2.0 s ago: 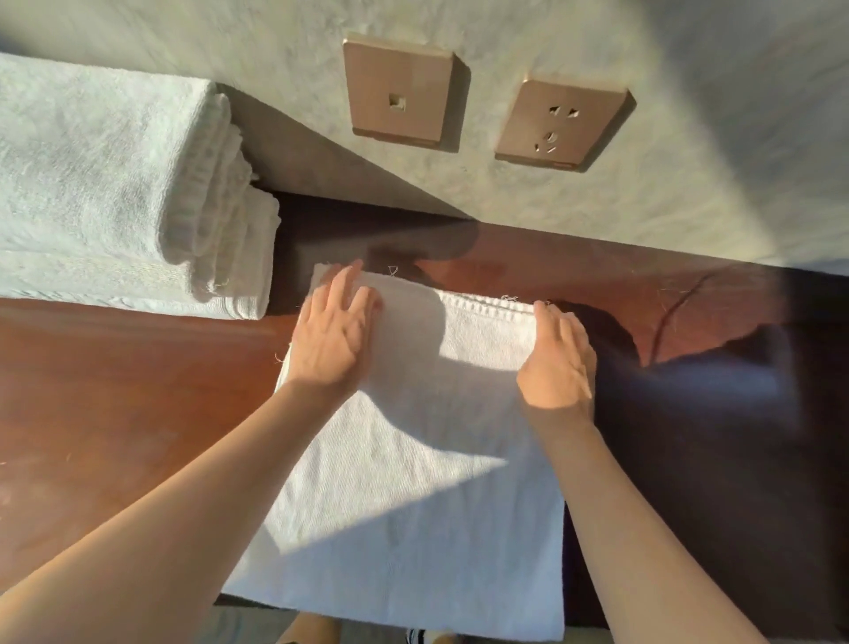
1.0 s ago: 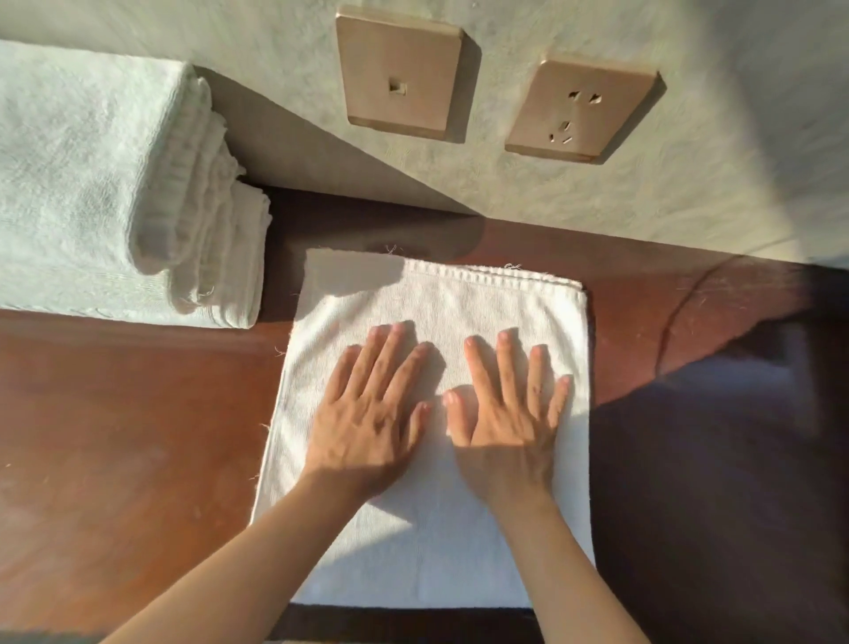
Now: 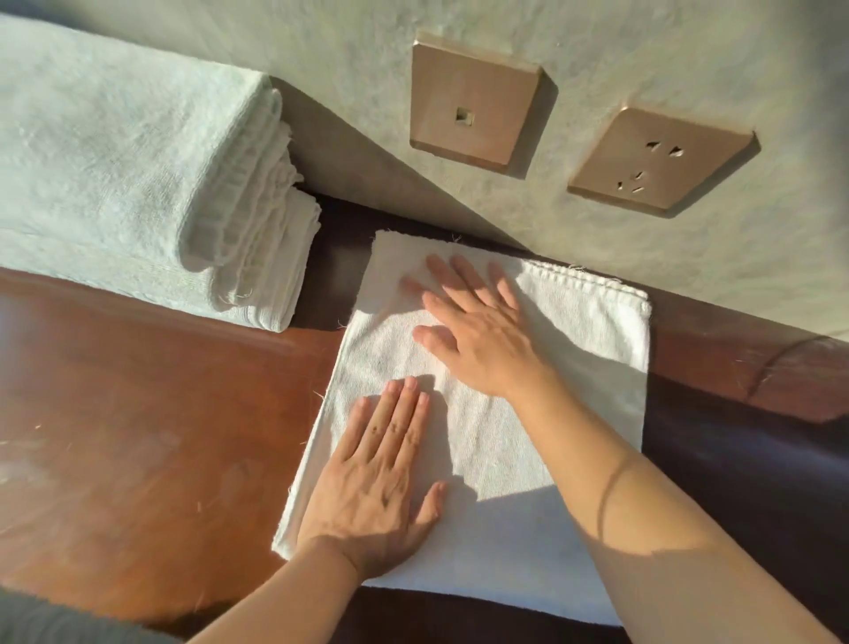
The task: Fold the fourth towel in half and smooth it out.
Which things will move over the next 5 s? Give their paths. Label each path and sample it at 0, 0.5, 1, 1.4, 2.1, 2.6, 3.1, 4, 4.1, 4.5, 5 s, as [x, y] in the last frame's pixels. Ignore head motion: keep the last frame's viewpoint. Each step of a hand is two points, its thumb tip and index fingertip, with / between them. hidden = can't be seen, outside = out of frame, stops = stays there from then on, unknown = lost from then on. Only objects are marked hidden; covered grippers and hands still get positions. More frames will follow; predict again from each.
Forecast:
white towel with frayed edges: [478, 418] [478, 418] [478, 418] [478, 418] [478, 418] [478, 418] [478, 418] [478, 418] [478, 418] [478, 418] [481, 444]
left hand: [440, 474]/[415, 395] [434, 474]/[416, 391] [428, 478]/[412, 391] [433, 476]/[416, 390] [439, 476]/[416, 386] [439, 477]/[415, 386] [436, 477]/[423, 391] [455, 540]/[467, 472] [456, 546]/[466, 474] [348, 548]/[359, 469] [324, 570]/[328, 537]
right hand: [422, 322]/[412, 285] [399, 292]/[385, 247] [429, 287]/[439, 247] [580, 319]/[613, 279] [513, 480]/[556, 421] [568, 532]/[626, 484] [495, 496]/[536, 438] [493, 523]/[511, 458] [493, 549]/[516, 481] [525, 557]/[566, 495] [544, 615]/[557, 577]

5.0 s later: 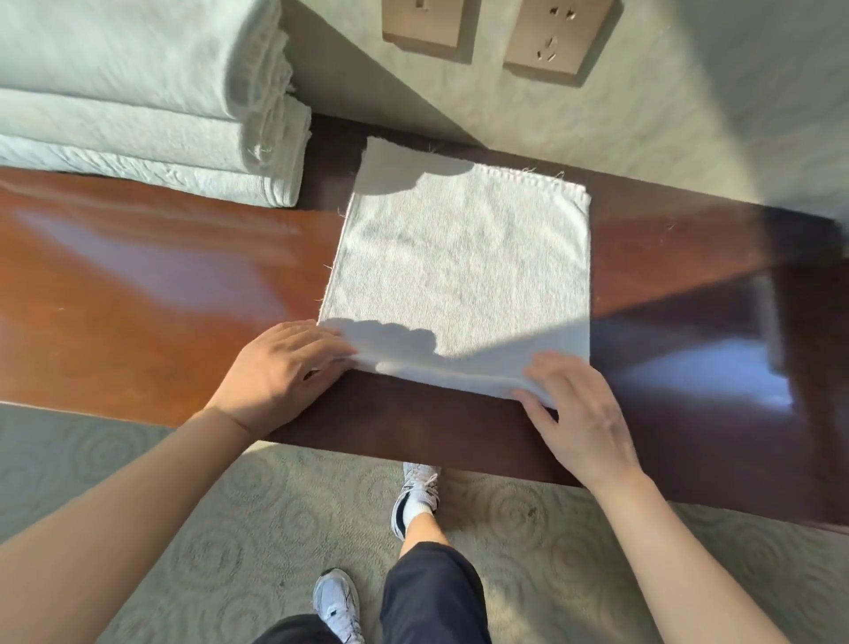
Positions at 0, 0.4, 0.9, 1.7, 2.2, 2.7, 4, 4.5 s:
white towel with frayed edges: [462, 272] [472, 248] [469, 214] [472, 213] [476, 217] [465, 261] outside outside
left hand: [350, 358]/[349, 350] [377, 230]/[361, 227] [388, 123]/[377, 119] [449, 196]/[435, 162] [393, 208]/[368, 182] [393, 230]/[381, 245] outside outside
right hand: [523, 388]/[531, 368] [593, 298]/[591, 309] [574, 158]/[569, 166] [497, 190]/[518, 161] [555, 213]/[592, 191] [568, 235]/[581, 240] outside outside

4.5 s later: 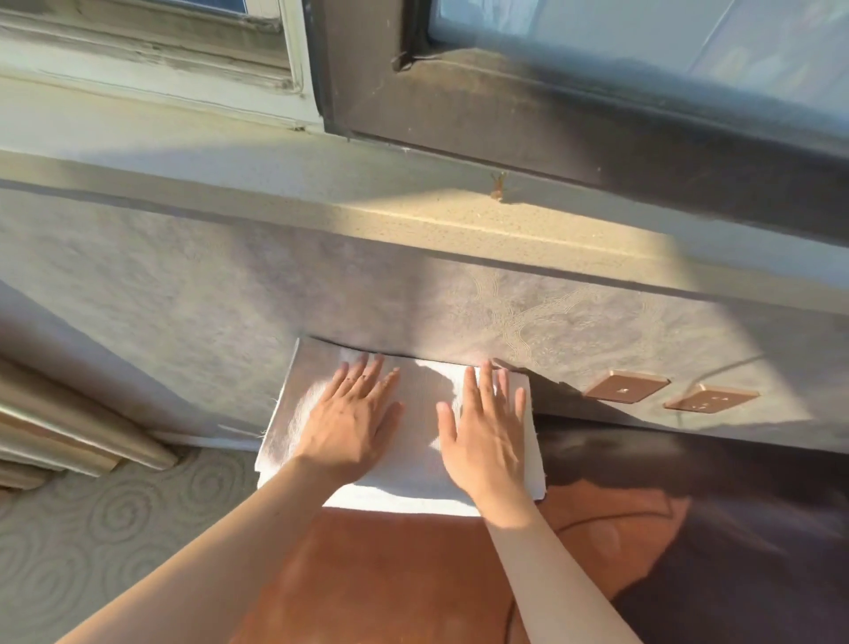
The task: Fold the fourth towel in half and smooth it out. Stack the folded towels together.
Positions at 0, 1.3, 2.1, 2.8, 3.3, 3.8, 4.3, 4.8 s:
left hand: [398, 403]/[393, 370] outside/[837, 540] outside outside outside outside outside outside
right hand: [448, 402]/[473, 366] outside outside outside outside outside outside outside

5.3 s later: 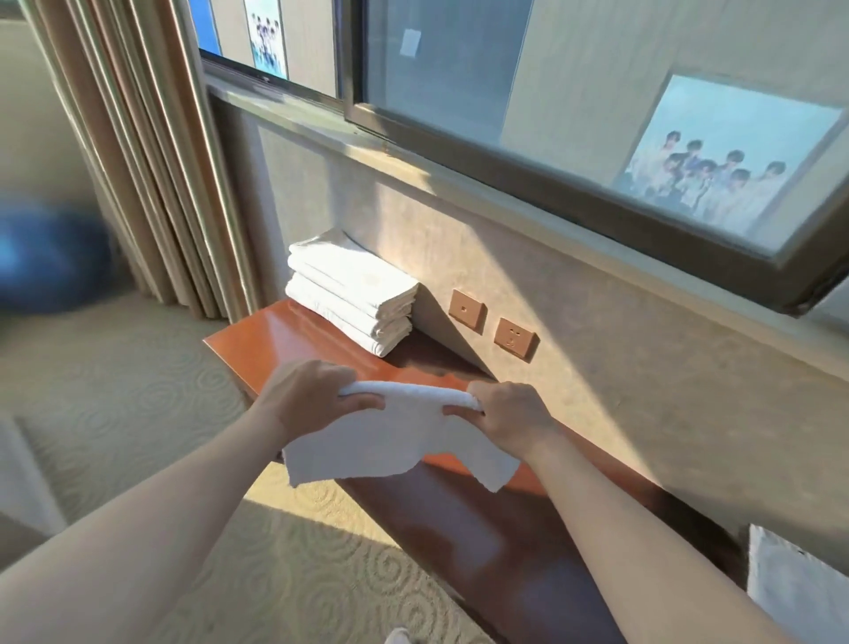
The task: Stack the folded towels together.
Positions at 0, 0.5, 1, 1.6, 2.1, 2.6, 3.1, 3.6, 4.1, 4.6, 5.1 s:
fluffy white terry towel: [398, 428] [344, 307] [331, 233] [357, 212] [347, 255] stops
left hand: [381, 397]/[326, 399] [325, 280]/[294, 275] [315, 204]/[299, 199] [338, 196]/[329, 191] [312, 240]/[310, 245] [324, 235]/[318, 239] [317, 225]/[316, 230] [353, 246]/[362, 248] [352, 245]/[367, 248] [346, 245]/[356, 244] [331, 244]/[340, 236]
right hand: [445, 408]/[483, 411] [381, 303]/[407, 306] [350, 236]/[377, 251] [385, 232]/[396, 228] [362, 286]/[376, 283] [392, 269]/[403, 290] [400, 277]/[412, 278] [365, 261]/[376, 255] [365, 261]/[384, 255] [363, 261]/[383, 263] [391, 284]/[410, 283]

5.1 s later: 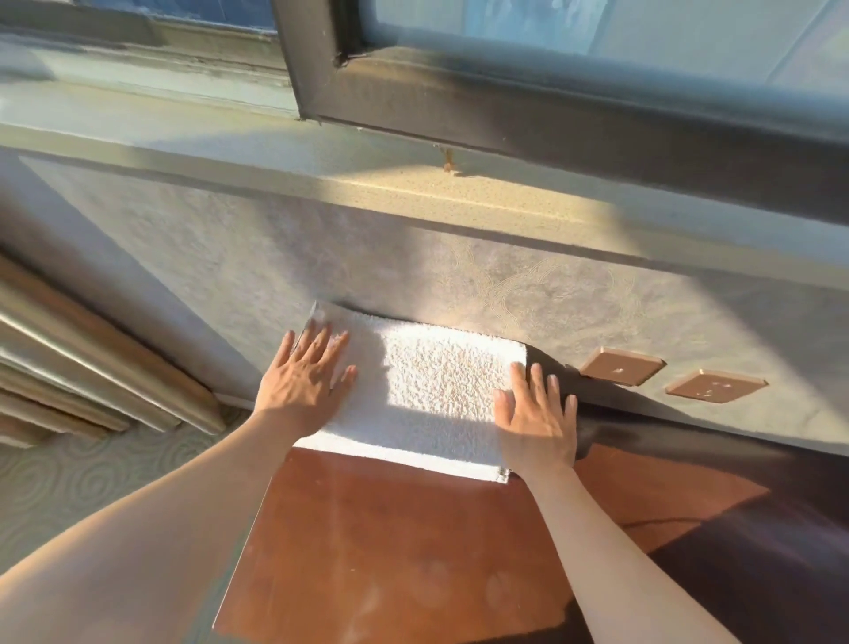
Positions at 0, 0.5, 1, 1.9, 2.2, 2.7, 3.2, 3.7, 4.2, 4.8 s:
left hand: [351, 364]/[344, 326] [506, 427]/[515, 345] outside outside outside outside outside outside outside outside
right hand: [504, 394]/[518, 363] [590, 450]/[618, 401] outside outside outside outside outside outside outside outside

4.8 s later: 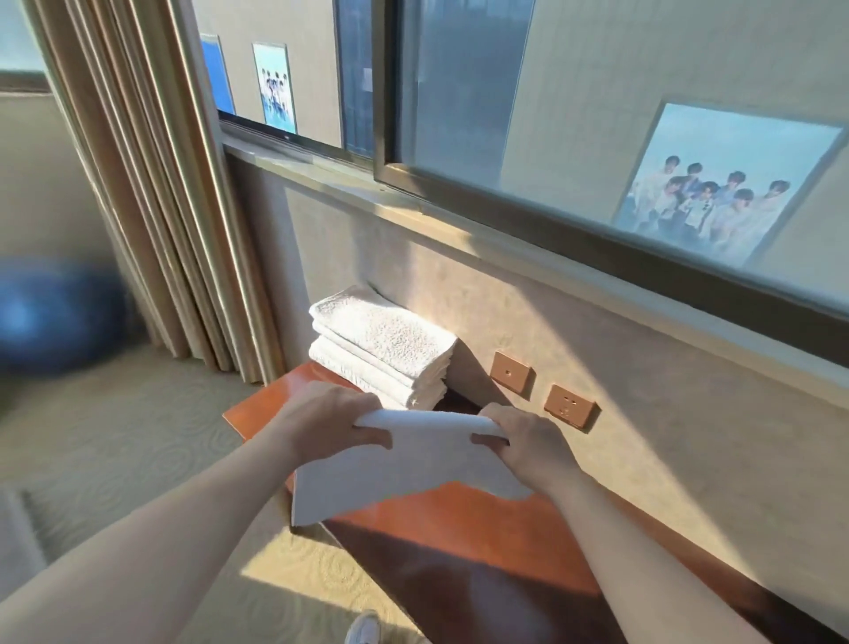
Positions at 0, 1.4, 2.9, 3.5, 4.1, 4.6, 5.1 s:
white towel with ribbed hem: [414, 451] [403, 280] [387, 340] stops
left hand: [390, 438]/[362, 418] [362, 235]/[364, 231] [366, 284]/[357, 290] [354, 286]/[351, 288] [358, 273]/[347, 284] [352, 278]/[346, 281] [350, 293]/[346, 284]
right hand: [476, 433]/[481, 425] [445, 287]/[463, 284] [440, 330]/[448, 338] [451, 327]/[462, 332] [448, 330]/[468, 344] [447, 325]/[462, 345] [434, 333]/[454, 338]

